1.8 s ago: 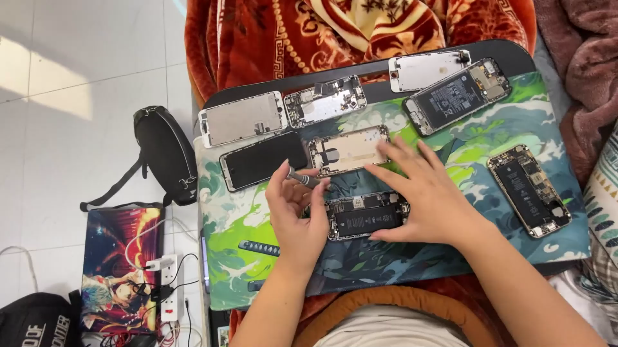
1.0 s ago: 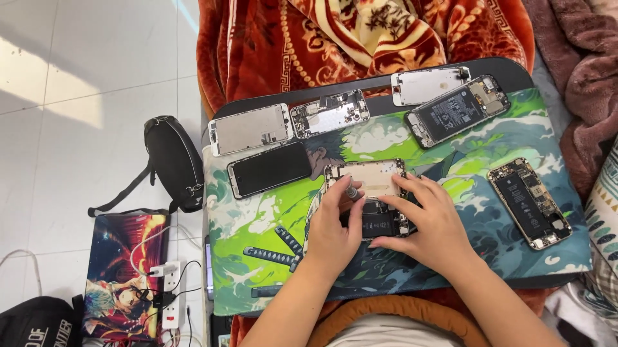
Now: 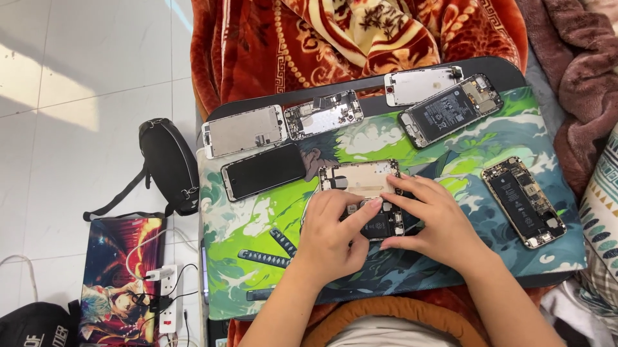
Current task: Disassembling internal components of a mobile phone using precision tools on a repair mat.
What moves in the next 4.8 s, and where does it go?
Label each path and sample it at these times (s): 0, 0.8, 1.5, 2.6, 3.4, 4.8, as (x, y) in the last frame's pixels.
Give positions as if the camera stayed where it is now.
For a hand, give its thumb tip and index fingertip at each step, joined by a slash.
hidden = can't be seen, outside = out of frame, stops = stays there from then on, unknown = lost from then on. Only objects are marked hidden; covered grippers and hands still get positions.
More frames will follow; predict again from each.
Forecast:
silver precision screwdriver: (353, 207) (343, 195) (335, 184) (362, 198) hidden (351, 185)
left hand: (353, 226)/(384, 199) (348, 232)/(378, 196) (357, 218)/(368, 189) (336, 191)/(318, 165) (372, 203)/(373, 180) (371, 236)/(402, 198)
right hand: (383, 245)/(382, 194) (383, 245)/(380, 197) (380, 244)/(378, 198) (361, 190)/(358, 183) (381, 244)/(380, 199) (384, 241)/(388, 201)

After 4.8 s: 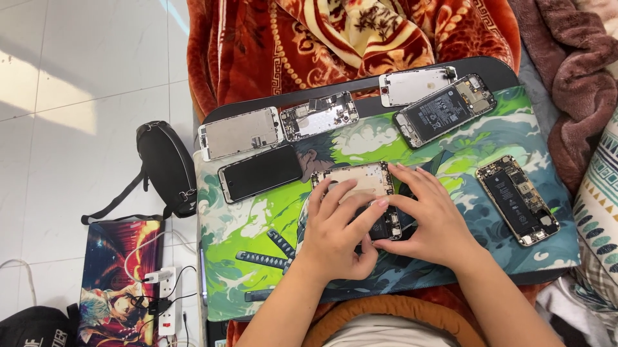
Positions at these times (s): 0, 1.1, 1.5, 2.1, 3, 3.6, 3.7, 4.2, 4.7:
silver precision screwdriver: (343, 186) (324, 177) (340, 187) (366, 203) (388, 216) hidden hidden hidden hidden
left hand: (364, 236)/(393, 198) (344, 195)/(325, 167) (330, 187)/(305, 161) (372, 208)/(371, 188) (386, 221)/(394, 200) (381, 249)/(404, 222) stops
right hand: (378, 241)/(381, 201) (360, 198)/(360, 197) (363, 190)/(362, 191) (379, 243)/(379, 200) (380, 244)/(380, 201) (387, 235)/(383, 201) (387, 236)/(380, 198) stops

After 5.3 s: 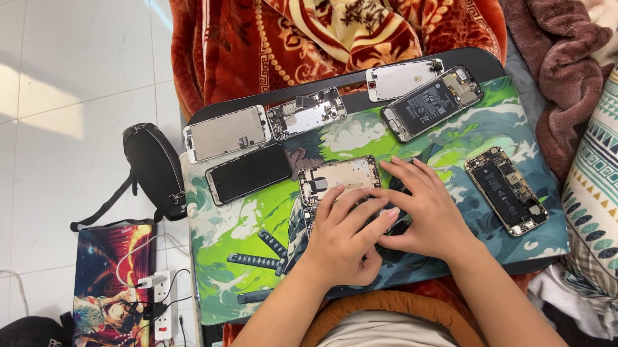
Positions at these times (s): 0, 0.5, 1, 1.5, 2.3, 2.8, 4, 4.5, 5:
silver precision screwdriver: hidden hidden (359, 201) (372, 205) (372, 205) (365, 204) (372, 203) (367, 203) (306, 183)
left hand: (371, 241)/(394, 214) (373, 239)/(394, 213) (368, 207)/(355, 183) (377, 212)/(376, 187) (376, 221)/(396, 197) (370, 210)/(364, 187) (380, 216)/(399, 194) (372, 210)/(365, 185) (321, 191)/(281, 174)
right hand: (378, 230)/(371, 191) (378, 232)/(368, 193) (374, 240)/(372, 187) (372, 236)/(372, 193) (375, 235)/(369, 193) (376, 221)/(372, 199) (375, 231)/(372, 192) (380, 216)/(376, 208) (361, 187)/(359, 186)

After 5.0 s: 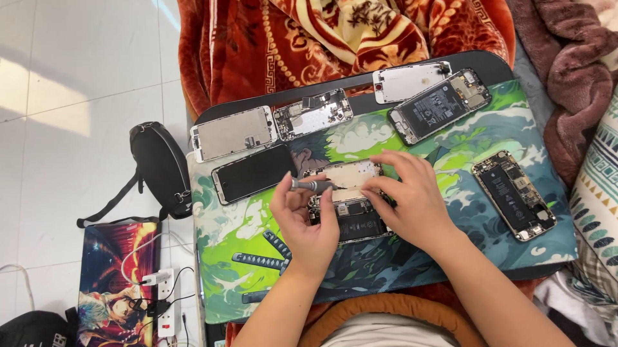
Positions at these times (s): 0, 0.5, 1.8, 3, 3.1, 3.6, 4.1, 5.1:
silver precision screwdriver: (313, 185) (322, 186) (384, 212) hidden hidden hidden hidden hidden
left hand: (328, 193)/(288, 175) (335, 196)/(300, 173) (383, 219)/(389, 197) (384, 219)/(396, 199) (384, 226)/(406, 205) (374, 240)/(398, 209) (378, 245)/(403, 214) (380, 245)/(406, 217)
right hand: (367, 190)/(365, 189) (373, 184)/(370, 184) (379, 238)/(379, 190) (380, 237)/(380, 190) (379, 237)/(379, 190) (381, 235)/(382, 190) (384, 232)/(384, 190) (387, 234)/(383, 191)

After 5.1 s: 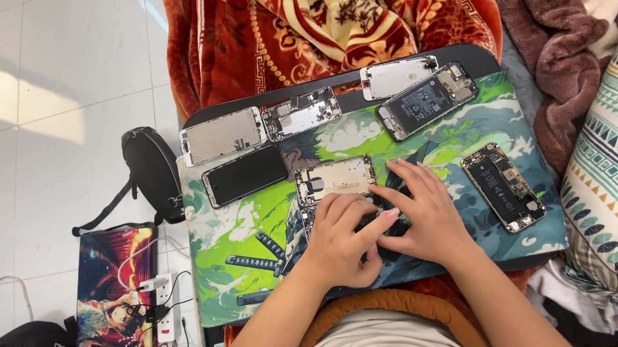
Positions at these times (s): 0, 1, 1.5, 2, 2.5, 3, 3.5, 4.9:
silver precision screwdriver: hidden (364, 202) (371, 208) (372, 210) hidden hidden hidden (293, 190)
left hand: (370, 243)/(394, 214) (367, 213)/(362, 192) (372, 214)/(373, 191) (372, 214)/(377, 191) (378, 215)/(389, 196) (368, 230)/(400, 211) (377, 221)/(402, 208) (310, 192)/(267, 184)
right hand: (378, 232)/(372, 189) (373, 233)/(373, 187) (380, 221)/(372, 184) (380, 223)/(373, 186) (381, 222)/(374, 189) (376, 223)/(375, 189) (377, 222)/(376, 190) (346, 184)/(344, 177)

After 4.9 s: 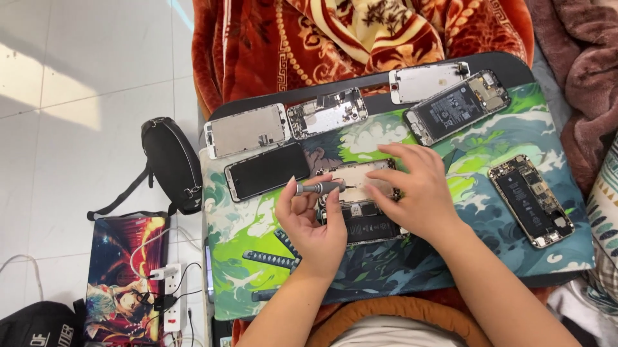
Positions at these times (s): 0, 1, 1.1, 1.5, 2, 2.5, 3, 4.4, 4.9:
silver precision screwdriver: (319, 188) (398, 211) (396, 206) (391, 201) (393, 201) (402, 205) hidden hidden hidden
left hand: (334, 191)/(293, 180) (402, 217)/(406, 192) (399, 215)/(401, 191) (393, 209)/(391, 185) (397, 208)/(396, 184) (401, 212)/(414, 194) (391, 227)/(420, 203) (387, 234)/(419, 197) (388, 236)/(418, 199)
right hand: (370, 185)/(368, 178) (388, 234)/(388, 194) (386, 234)/(387, 196) (387, 241)/(387, 192) (390, 238)/(391, 191) (393, 236)/(405, 194) (390, 236)/(401, 192) stops

